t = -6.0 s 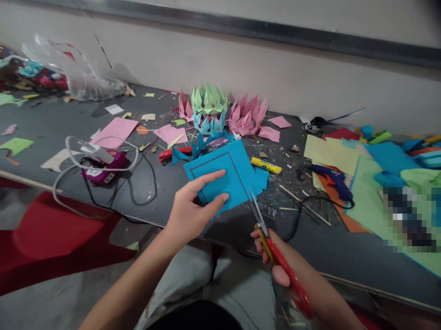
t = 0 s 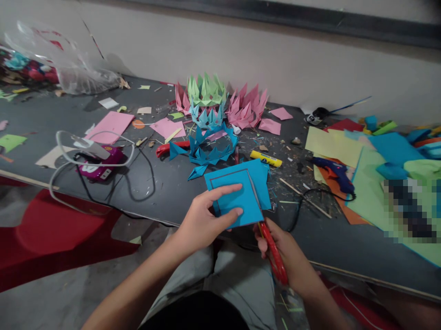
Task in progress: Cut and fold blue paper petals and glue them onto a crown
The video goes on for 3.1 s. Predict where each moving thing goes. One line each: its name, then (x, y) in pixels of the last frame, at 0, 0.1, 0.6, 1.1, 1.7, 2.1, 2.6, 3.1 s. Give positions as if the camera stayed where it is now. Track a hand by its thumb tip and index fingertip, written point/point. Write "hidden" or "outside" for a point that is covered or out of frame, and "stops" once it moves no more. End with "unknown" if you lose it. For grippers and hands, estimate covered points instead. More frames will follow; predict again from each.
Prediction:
blue paper with drawn outline: (236, 195) (237, 196) (235, 201) (235, 204) (236, 208) (234, 206) (236, 218) (241, 231)
red and yellow scissors: (263, 225) (264, 225) (265, 225) (275, 220) (288, 214) (285, 218) (286, 216) (297, 209)
left hand: (242, 209)/(240, 188) (242, 210)/(242, 188) (242, 214)/(243, 192) (242, 215)/(242, 195) (243, 219)/(245, 200) (242, 216)/(242, 197) (230, 212)/(233, 208) (235, 233)/(244, 229)

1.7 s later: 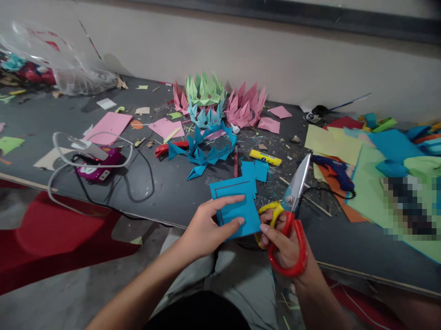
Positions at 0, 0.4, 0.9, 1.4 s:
blue paper with drawn outline: (235, 207) (233, 205) (236, 218) (241, 230)
red and yellow scissors: (287, 213) (285, 217) (286, 215) (296, 208)
left hand: (242, 219)/(244, 199) (241, 215)/(242, 196) (229, 212)/(233, 207) (235, 233)/(244, 228)
right hand: (260, 223)/(263, 221) (260, 225)/(261, 223) (260, 227)/(264, 222) (266, 216)/(270, 213)

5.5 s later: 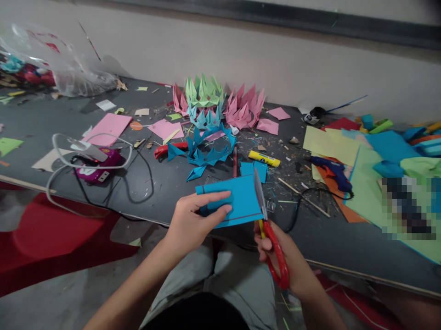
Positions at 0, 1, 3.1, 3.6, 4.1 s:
blue paper with drawn outline: (230, 203) (238, 228) (221, 181) stops
red and yellow scissors: hidden (276, 199) (264, 233) (263, 231) (262, 229)
left hand: (227, 206)/(228, 196) (228, 232)/(240, 230) (228, 191)/(230, 180) stops

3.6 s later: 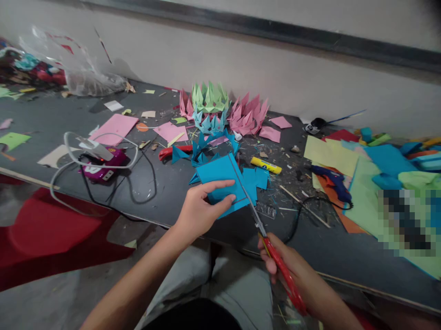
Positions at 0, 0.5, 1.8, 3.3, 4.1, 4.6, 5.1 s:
blue paper with drawn outline: (225, 184) (224, 185) (231, 195) (237, 202) stops
red and yellow scissors: (264, 237) (263, 235) (262, 233) (263, 232) (263, 228) (263, 234) (263, 233)
left hand: (231, 195)/(233, 184) (234, 197)/(233, 186) (240, 207)/(242, 196) (247, 216)/(250, 204) (245, 218)/(248, 207) stops

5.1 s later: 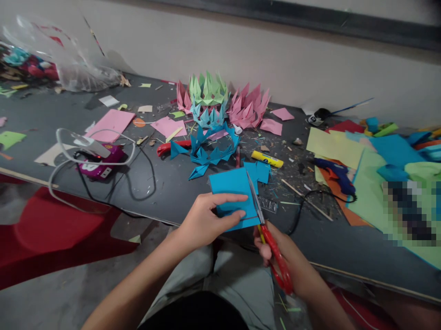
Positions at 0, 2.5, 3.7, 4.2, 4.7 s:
left hand: (243, 212)/(246, 201) (242, 213)/(241, 183) (244, 217)/(244, 186) (246, 219)/(247, 189) (246, 218)/(249, 188)

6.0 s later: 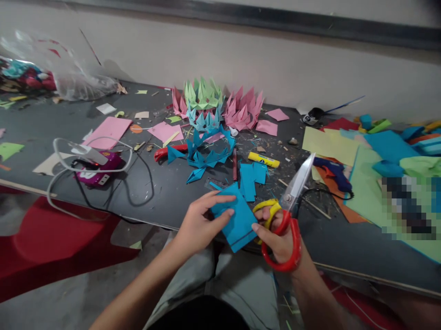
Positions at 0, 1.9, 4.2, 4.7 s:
blue paper with drawn outline: (233, 216) (222, 184) (228, 195) (229, 195)
red and yellow scissors: (287, 213) hidden (263, 222) (264, 222)
left hand: (233, 211)/(236, 199) (221, 191)/(223, 181) (228, 202)/(229, 192) (229, 202)/(230, 192)

